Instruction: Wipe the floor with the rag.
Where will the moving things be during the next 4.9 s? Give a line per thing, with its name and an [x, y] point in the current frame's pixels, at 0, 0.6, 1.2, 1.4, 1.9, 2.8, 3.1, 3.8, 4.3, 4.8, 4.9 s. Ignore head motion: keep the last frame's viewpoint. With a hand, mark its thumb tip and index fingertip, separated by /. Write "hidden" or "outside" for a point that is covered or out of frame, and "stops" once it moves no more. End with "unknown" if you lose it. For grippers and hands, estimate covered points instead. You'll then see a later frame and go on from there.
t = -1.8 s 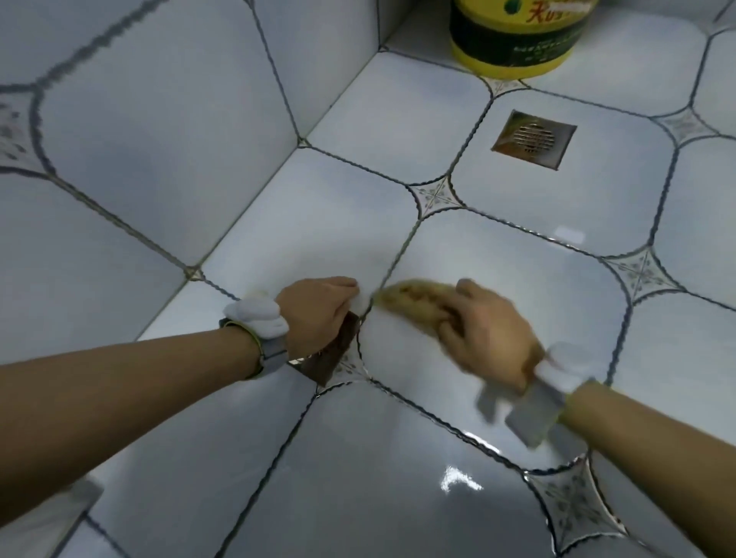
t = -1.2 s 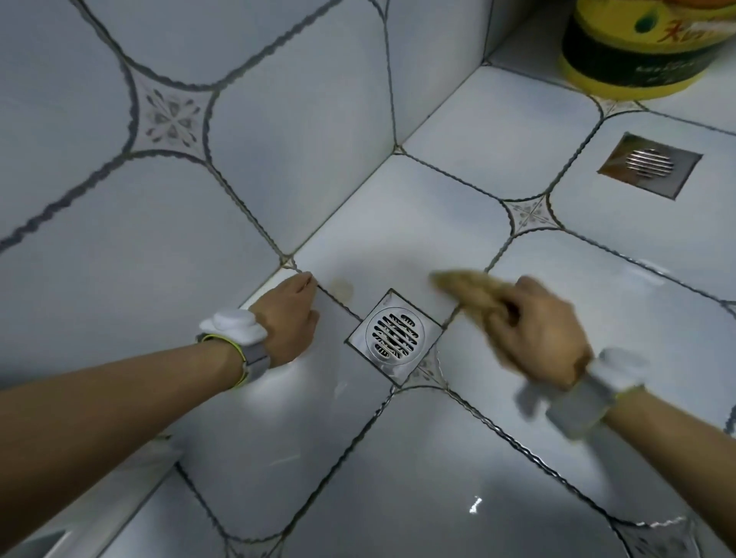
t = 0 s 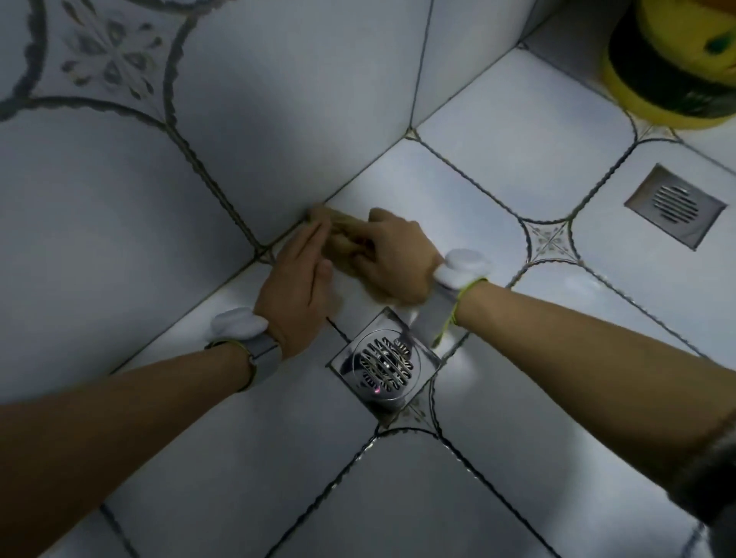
tan cleaning rag: [343, 236] [411, 301] [436, 342] [537, 241] [528, 360] [622, 354] [550, 524] [525, 520] [578, 480] outside outside
left hand: [328, 258]/[325, 221] [359, 275]/[360, 237] [395, 289]/[389, 247] [416, 296]/[428, 241] [450, 321]/[460, 258] [545, 307]/[557, 268] [567, 339]/[588, 310] [514, 360]/[540, 317] [516, 391]/[551, 336] [615, 415]/[648, 364] [629, 417]/[661, 365]
right hand: [356, 253]/[347, 232] [439, 324]/[426, 299] [458, 362]/[448, 338] [552, 247]/[552, 245] [547, 380]/[531, 347] [636, 388]/[639, 376] outside/[569, 534] outside/[544, 533] [623, 529]/[608, 497] outside outside

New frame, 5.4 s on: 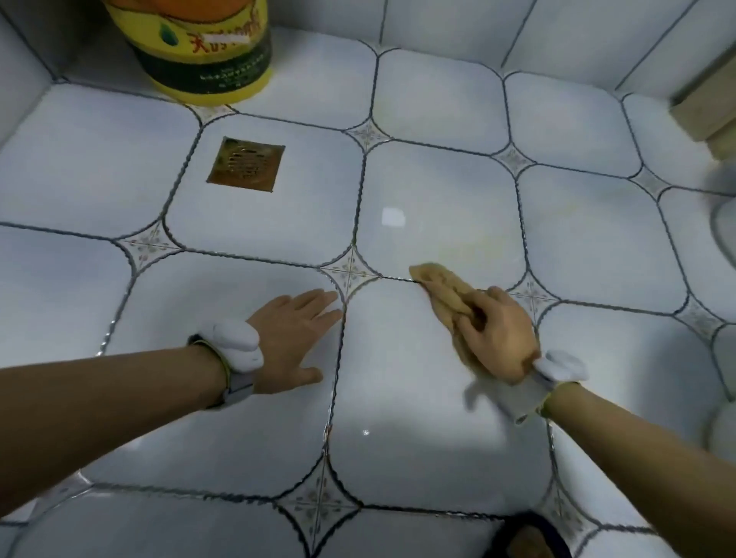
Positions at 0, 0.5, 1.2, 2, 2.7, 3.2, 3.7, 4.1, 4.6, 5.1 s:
tan cleaning rag: [449, 301] [475, 356] [629, 353] [618, 267] [493, 167] [443, 237] [345, 250] [399, 145] [503, 167] [499, 220]
left hand: [331, 368]/[343, 298] [381, 358]/[387, 284] [446, 368]/[452, 295] [443, 340]/[452, 291] [381, 219]/[393, 194] [376, 203]/[377, 162] [338, 188]/[331, 160] [355, 180]/[352, 157] [417, 216]/[428, 177] [456, 225]/[468, 188]
right hand: [460, 313]/[461, 304] [487, 379]/[483, 362] [635, 360]/[641, 362] [621, 276]/[625, 282] [509, 183]/[506, 175] [474, 244]/[461, 233] [373, 264]/[375, 260] [415, 159]/[416, 160] [514, 178]/[516, 175] [524, 230]/[519, 227]

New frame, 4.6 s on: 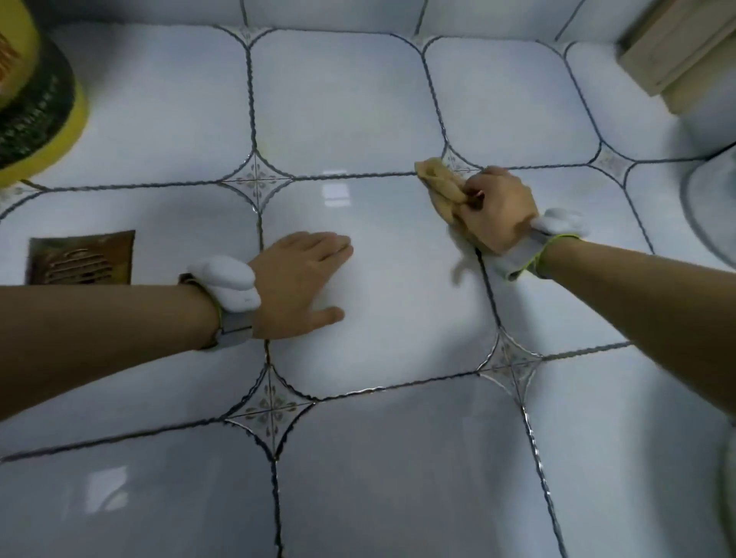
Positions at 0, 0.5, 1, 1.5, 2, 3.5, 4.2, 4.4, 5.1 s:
tan cleaning rag: [446, 192] [455, 269] [475, 279] [554, 174] [607, 181] [481, 314] [318, 383] [349, 189] [284, 177]
left hand: [347, 306]/[352, 239] [402, 302]/[407, 241] [449, 307]/[443, 222] [456, 299]/[445, 212] [460, 299]/[449, 209] [437, 290]/[409, 210] [269, 314]/[240, 242] [254, 286]/[233, 235] [197, 288]/[187, 243]
right hand: [463, 206]/[464, 199] [487, 282]/[480, 273] [503, 304]/[501, 299] [558, 167]/[567, 190] [615, 189]/[618, 196] [500, 343]/[512, 338] [360, 392]/[353, 380] [367, 203]/[370, 193] [299, 183]/[306, 179]

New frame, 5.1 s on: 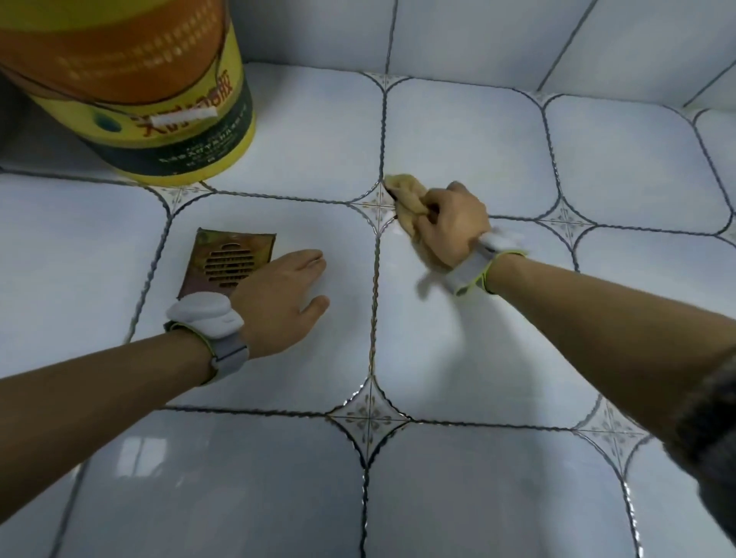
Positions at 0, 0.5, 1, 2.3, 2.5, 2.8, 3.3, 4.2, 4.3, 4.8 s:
tan cleaning rag: [409, 207] [380, 375] [372, 368] [308, 257] [278, 367] [290, 196] [260, 248] [246, 217] [175, 310] [141, 213]
left hand: [329, 293]/[323, 252] [319, 325]/[317, 278] [302, 388]/[308, 321] [236, 366]/[213, 283] [202, 334]/[171, 261] [178, 302]/[142, 241] [143, 320]/[105, 268] [123, 299]/[112, 267] [96, 297]/[93, 264] outside
right hand: [423, 214]/[428, 211] [418, 385]/[416, 376] [402, 395]/[400, 384] [333, 278]/[333, 276] [313, 385]/[306, 377] [308, 208]/[316, 211] [281, 262]/[285, 257] [271, 228]/[273, 221] [188, 319]/[187, 300] [162, 217]/[172, 221]

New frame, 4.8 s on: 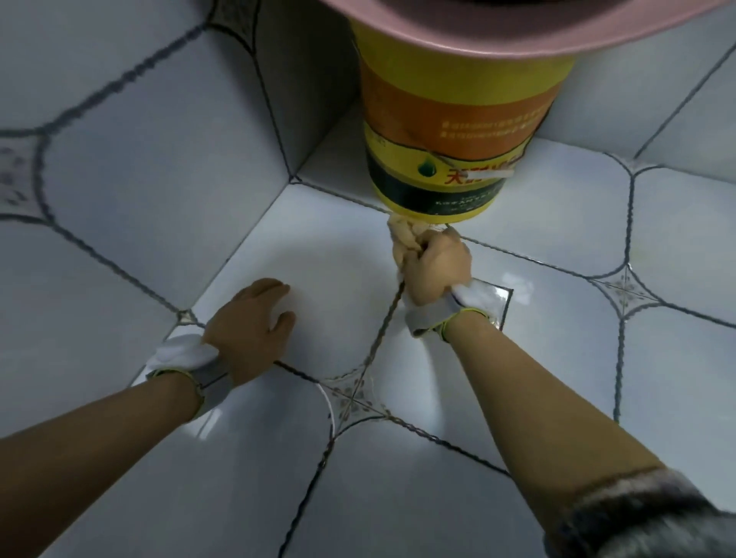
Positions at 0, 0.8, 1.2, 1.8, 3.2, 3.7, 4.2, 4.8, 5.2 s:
tan cleaning rag: [404, 240] [308, 292] [309, 219] [276, 231] outside outside outside outside outside
left hand: [290, 313]/[282, 283] [248, 290]/[243, 264] [242, 295]/[233, 267] [234, 296]/[216, 268] [560, 375]/[562, 324] [648, 403]/[647, 330] [671, 418]/[650, 310] [697, 390]/[639, 313] outside
right hand: [421, 249]/[422, 253] [313, 299]/[318, 282] [324, 225]/[330, 222] [287, 232]/[295, 226] outside outside outside outside outside

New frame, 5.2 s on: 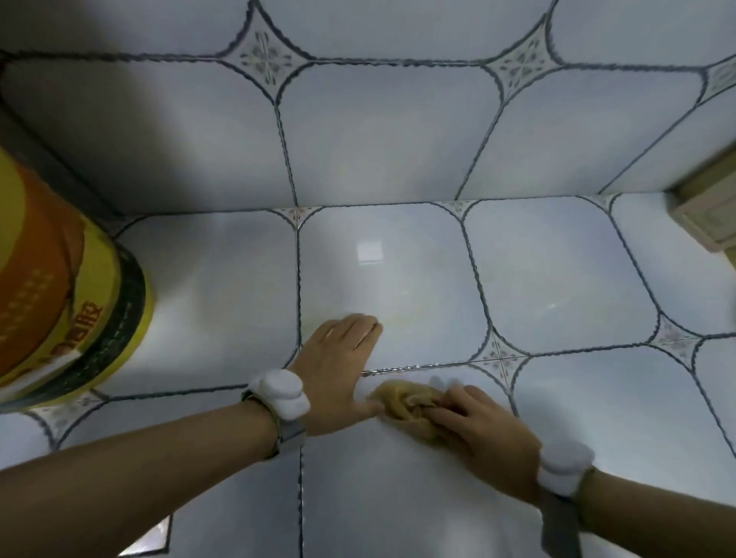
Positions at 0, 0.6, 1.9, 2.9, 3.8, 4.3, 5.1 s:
tan cleaning rag: [411, 408] [368, 351] [239, 267] [292, 243] [421, 251] [490, 248] [650, 285]
left hand: [393, 401]/[382, 320] [311, 370]/[269, 293] [195, 303]/[181, 278] [243, 292]/[233, 263] [371, 310]/[375, 265] [437, 294]/[440, 254] [486, 294]/[485, 251]
right hand: [441, 451]/[424, 422] [398, 361]/[385, 352] [253, 276]/[251, 266] [320, 244]/[314, 239] [445, 261]/[438, 260] [511, 258]/[502, 254] [657, 293]/[657, 294]

